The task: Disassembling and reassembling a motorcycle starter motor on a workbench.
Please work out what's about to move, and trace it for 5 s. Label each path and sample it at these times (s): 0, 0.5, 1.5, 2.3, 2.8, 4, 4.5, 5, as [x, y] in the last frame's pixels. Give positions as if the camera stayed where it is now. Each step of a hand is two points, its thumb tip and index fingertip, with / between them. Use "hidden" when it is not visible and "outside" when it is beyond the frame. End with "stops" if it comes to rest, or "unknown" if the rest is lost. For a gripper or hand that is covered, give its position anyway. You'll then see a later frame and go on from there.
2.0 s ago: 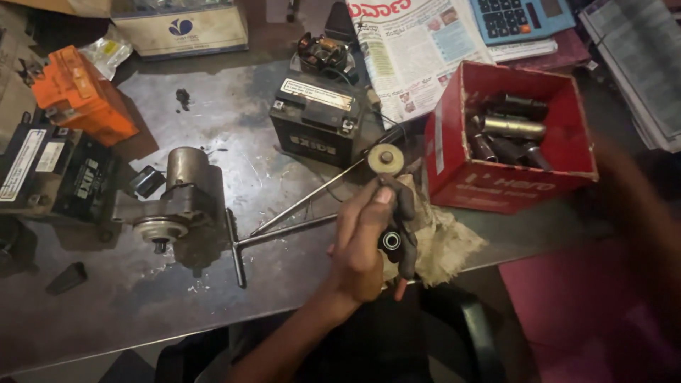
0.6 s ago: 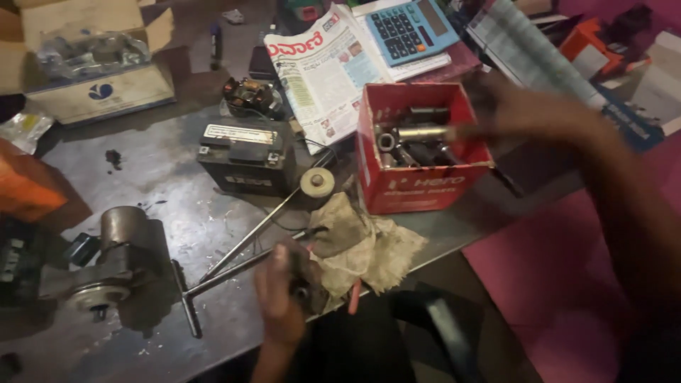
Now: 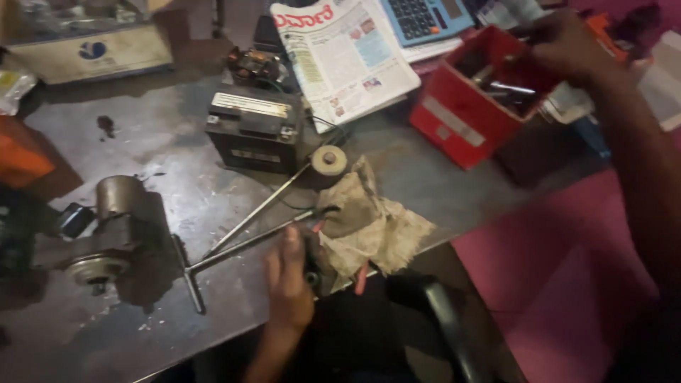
red cardboard box of sockets: [484, 96] [528, 82] [525, 87] [461, 73] stops
black socket adapter with screwdriver bit: [312, 278] [308, 278] [309, 274] [251, 271] [253, 259] [256, 281] [254, 292] [272, 296]
left hand: [298, 254]/[291, 232] [302, 255]/[293, 229] [296, 252]/[285, 228] [222, 244]/[243, 239] [205, 229]/[244, 214] [205, 275]/[236, 266] [218, 261]/[252, 264] [217, 257]/[265, 254]
right hand: [516, 58]/[518, 39] outside [504, 111]/[544, 86] unknown

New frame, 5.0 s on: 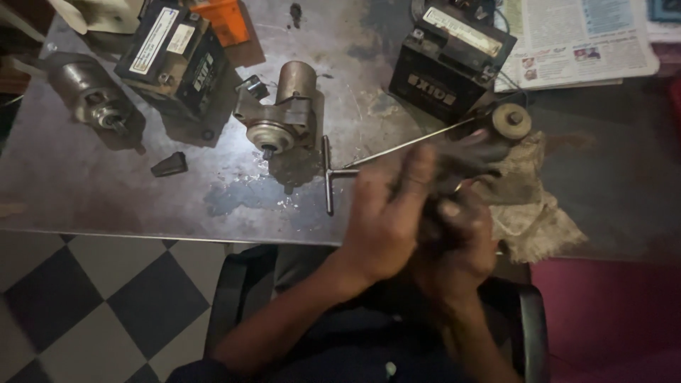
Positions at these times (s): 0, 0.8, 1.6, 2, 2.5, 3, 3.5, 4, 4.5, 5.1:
black socket adapter with screwdriver bit: [434, 213] hidden hidden hidden hidden hidden hidden hidden [442, 108] [453, 132]
green cordless impact wrench: hidden hidden outside outside outside outside [589, 207] [566, 255] [516, 242] [525, 242]
left hand: [427, 148]/[453, 168] [369, 146]/[352, 104] [402, 162]/[407, 142] [407, 159]/[389, 147] [416, 137]/[404, 136] [493, 317]/[520, 250] [453, 274]/[489, 248] [465, 290]/[417, 202] [423, 95]/[460, 101] [430, 104]/[447, 93]
right hand: [458, 209]/[443, 184] [490, 213]/[501, 203] outside outside outside unknown

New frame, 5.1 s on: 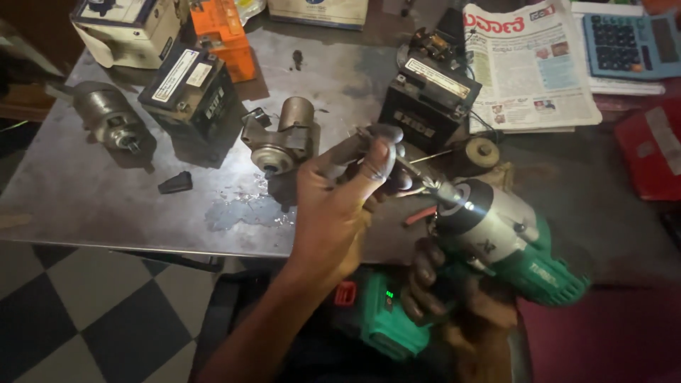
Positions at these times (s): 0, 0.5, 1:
black socket adapter with screwdriver bit: [402, 170] [419, 175] [414, 179]
left hand: [382, 148]/[398, 141] [407, 164]/[417, 146] [410, 169]/[417, 154]
right hand: [471, 287]/[437, 249] [498, 290]/[448, 259] [465, 298]/[428, 245]

